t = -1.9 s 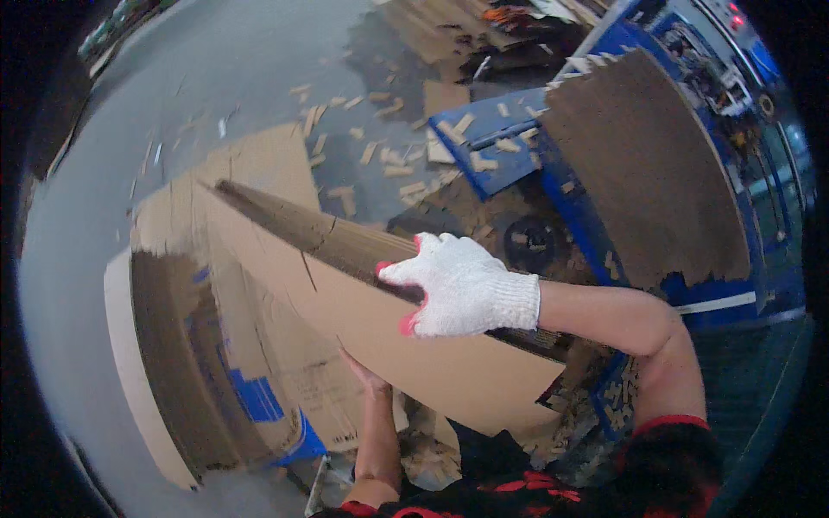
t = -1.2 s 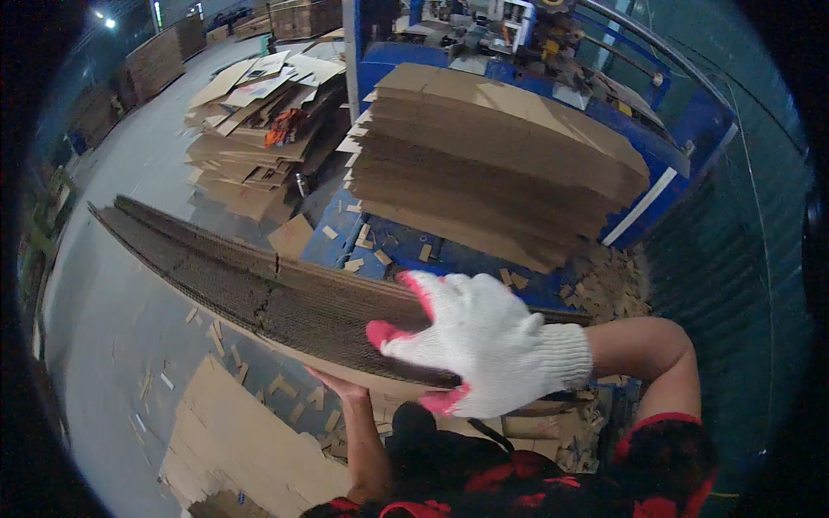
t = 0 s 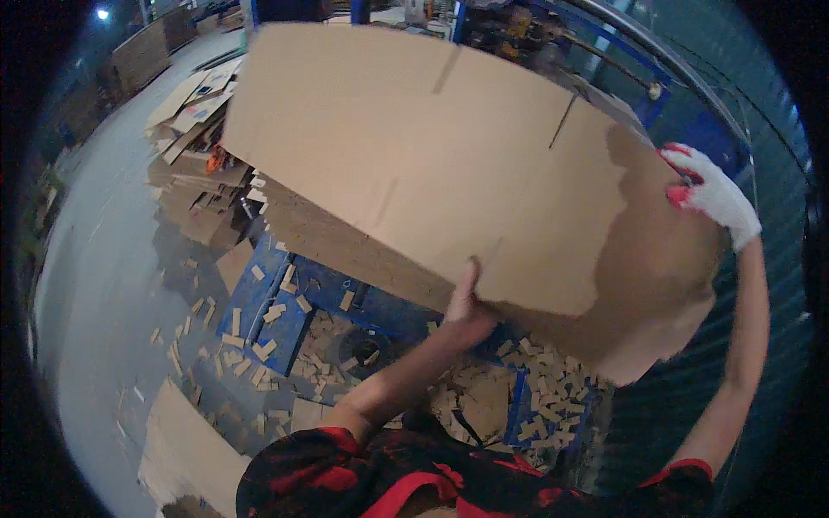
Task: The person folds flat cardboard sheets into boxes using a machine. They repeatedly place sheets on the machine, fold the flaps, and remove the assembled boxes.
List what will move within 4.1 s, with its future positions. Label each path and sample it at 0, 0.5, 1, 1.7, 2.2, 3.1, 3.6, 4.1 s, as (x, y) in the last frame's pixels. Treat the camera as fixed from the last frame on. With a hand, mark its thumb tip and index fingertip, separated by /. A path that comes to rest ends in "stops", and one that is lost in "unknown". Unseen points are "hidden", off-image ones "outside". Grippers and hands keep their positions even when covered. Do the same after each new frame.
bundle of flat cardboard sheets: (466, 188) (464, 161) (474, 153) (521, 174) (514, 166) (417, 124) (408, 141) (389, 158)
left hand: (468, 259)/(502, 256) (427, 175)/(449, 184) (444, 143)/(452, 166) (329, 454)/(330, 461) (373, 286)/(369, 287) (345, 168)/(355, 175) (388, 169)/(403, 188) (388, 179)/(408, 182)
right hand: (673, 200)/(666, 156) (566, 213)/(572, 181) (554, 215)/(549, 185) (563, 205)/(562, 176) (564, 205)/(564, 178) (478, 116)/(489, 94) (477, 119)/(490, 118) (486, 128)/(493, 123)

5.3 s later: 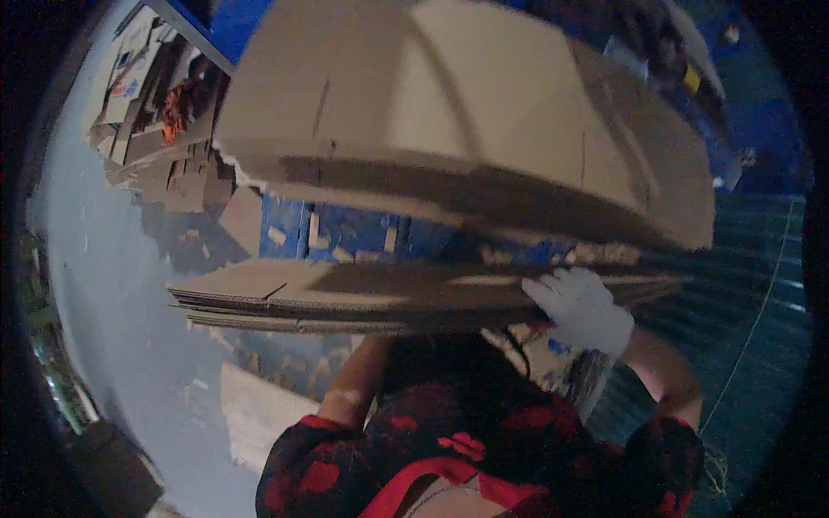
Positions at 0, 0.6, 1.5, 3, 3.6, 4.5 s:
bundle of flat cardboard sheets: (414, 295) (438, 262) (443, 257) (470, 229) (435, 226) (435, 226)
slotted brown cardboard sheet: (460, 97) (460, 97) (460, 97) (460, 97) (484, 95) (531, 117)
left hand: (407, 286)/(416, 263) (424, 266)/(430, 255) (395, 266)/(391, 237) (357, 224)/(357, 210) (223, 142)/(220, 142) (332, 149)/(318, 124)
right hand: (539, 325)/(529, 288) (485, 276)/(475, 255) (479, 246)/(474, 233) (640, 268)/(650, 268) (662, 206)/(662, 202) (638, 265)/(650, 242)

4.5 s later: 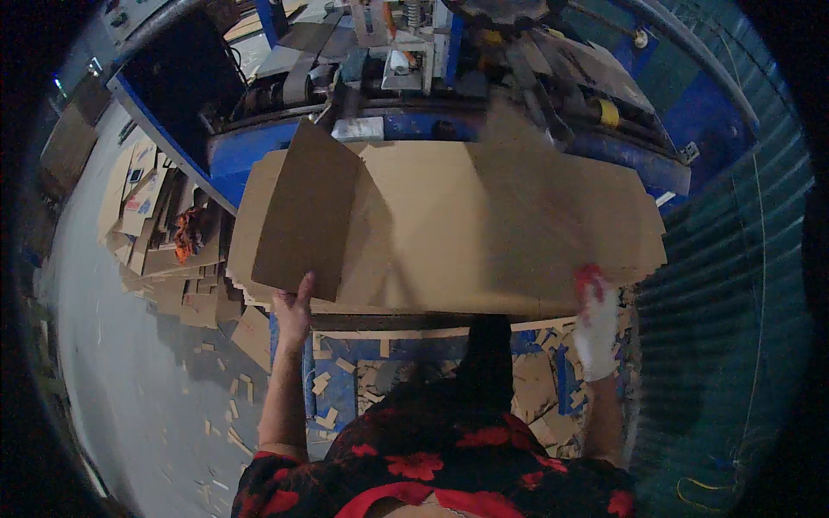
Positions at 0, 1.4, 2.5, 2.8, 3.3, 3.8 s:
left hand: (307, 276)/(296, 258) (327, 122)/(330, 108) unknown
right hand: (582, 309)/(582, 286) (480, 149)/(473, 128) (396, 244)/(399, 205) (396, 242)/(399, 207) (389, 233)/(392, 201) (383, 226)/(386, 192)

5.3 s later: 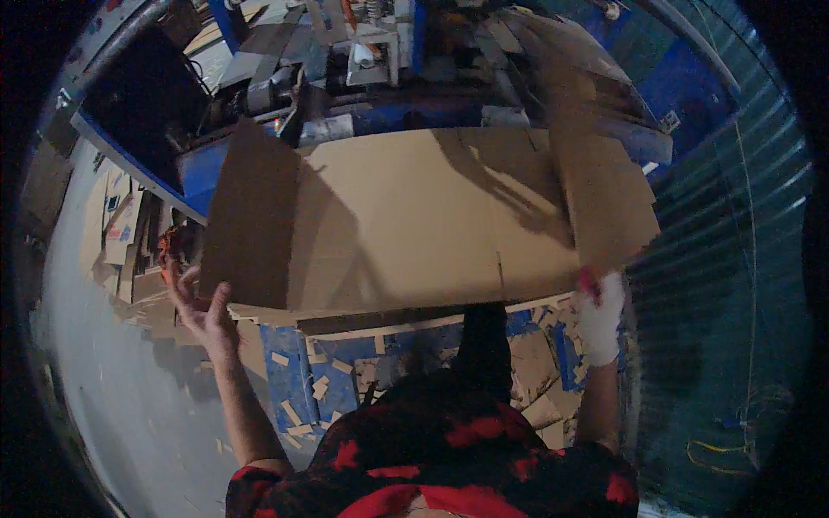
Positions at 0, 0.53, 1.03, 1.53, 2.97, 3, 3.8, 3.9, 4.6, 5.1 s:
slotted brown cardboard sheet: (421, 220) (418, 144) (402, 87) (377, 52) hidden hidden hidden hidden hidden hidden
slotted brown cardboard sheet: hidden (406, 216) (406, 216) (406, 216) (413, 221) (413, 220) (404, 77) (414, 57) hidden hidden
slotted brown cardboard sheet: hidden hidden hidden hidden hidden hidden (412, 219) (412, 219) (427, 230) (417, 222)
left hand: (227, 287)/(188, 265) (330, 198)/(331, 160) (334, 122)/(326, 95) (337, 151)/(329, 120) (290, 280)/(270, 247) (303, 278)/(290, 243) (328, 121)/(321, 92) (331, 135)/(325, 106) (234, 306)/(210, 302) (305, 290)/(301, 256)
right hand: (581, 284)/(587, 256) (515, 192)/(490, 172) (491, 109)/(488, 92) (489, 139)/(495, 115) (544, 275)/(525, 253) (538, 269)/(514, 250) (495, 104)/(488, 90) (497, 110)/(492, 91) (621, 276)/(641, 271) (537, 293)/(511, 263)

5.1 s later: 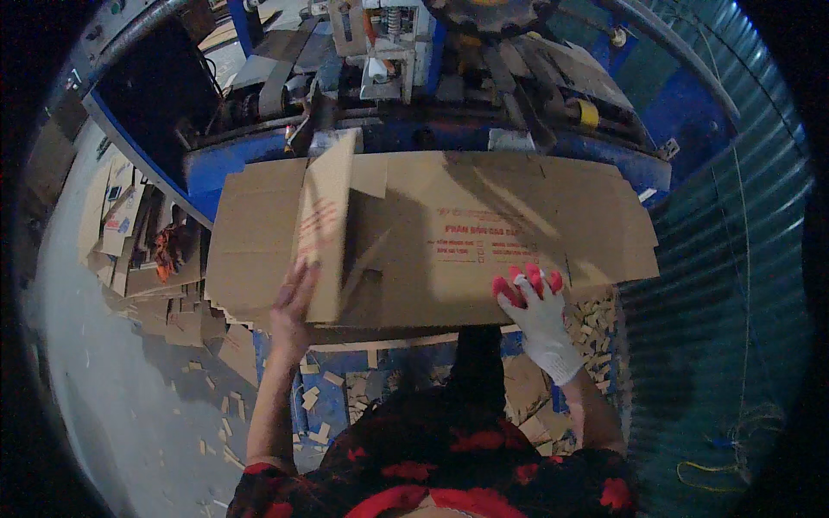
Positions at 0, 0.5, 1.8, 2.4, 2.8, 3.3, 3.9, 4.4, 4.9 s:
slotted brown cardboard sheet: (421, 240) (417, 138) hidden hidden hidden hidden hidden hidden hidden
slotted brown cardboard sheet: hidden (422, 235) (442, 248) (427, 183) (428, 111) hidden hidden hidden hidden
slotted brown cardboard sheet: hidden hidden hidden (427, 270) (427, 270) (424, 231) (418, 255) (429, 205) (430, 99)
left hand: (307, 300)/(305, 266) (330, 169)/(333, 137) (229, 303)/(198, 296) (328, 223)/(329, 182) (333, 127)/(331, 102) (267, 241)/(241, 222) (230, 318)/(199, 311) (315, 258)/(316, 222) (330, 121)/(327, 109)
right hand: (535, 315)/(512, 285) (502, 178)/(481, 157) (628, 309)/(638, 298) (503, 232)/(482, 212) (489, 130)/(480, 117) (545, 215)/(552, 189) (629, 308)/(633, 298) (520, 266)/(494, 238) (485, 126)/(478, 113)

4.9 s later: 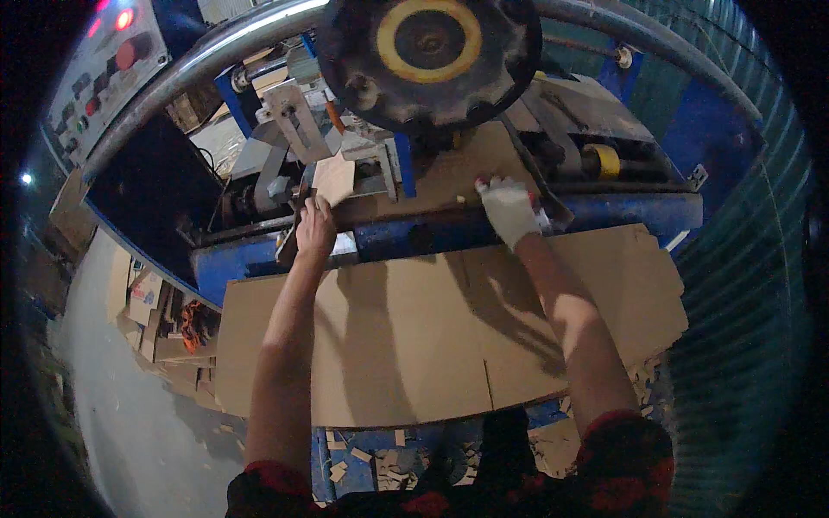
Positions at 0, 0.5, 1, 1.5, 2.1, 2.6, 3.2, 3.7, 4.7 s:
slotted brown cardboard sheet: (434, 337) (434, 337) (455, 321) (450, 325) (454, 344) (429, 327) (425, 217) hidden hidden
left hand: (325, 217)/(321, 203) (241, 349)/(226, 336) (235, 371)/(213, 368) (231, 372)/(208, 371) (230, 400)/(200, 378) (293, 410)/(278, 391) (317, 265)/(319, 231) (319, 289)/(307, 264) (281, 421)/(261, 398)
right hand: (492, 204)/(483, 189) (610, 226)/(622, 204) (679, 264)/(690, 263) (675, 251)/(686, 250) (708, 335)/(726, 325) (570, 419)/(567, 383) (510, 250)/(485, 232) (523, 236)/(521, 212) (569, 432)/(573, 405)

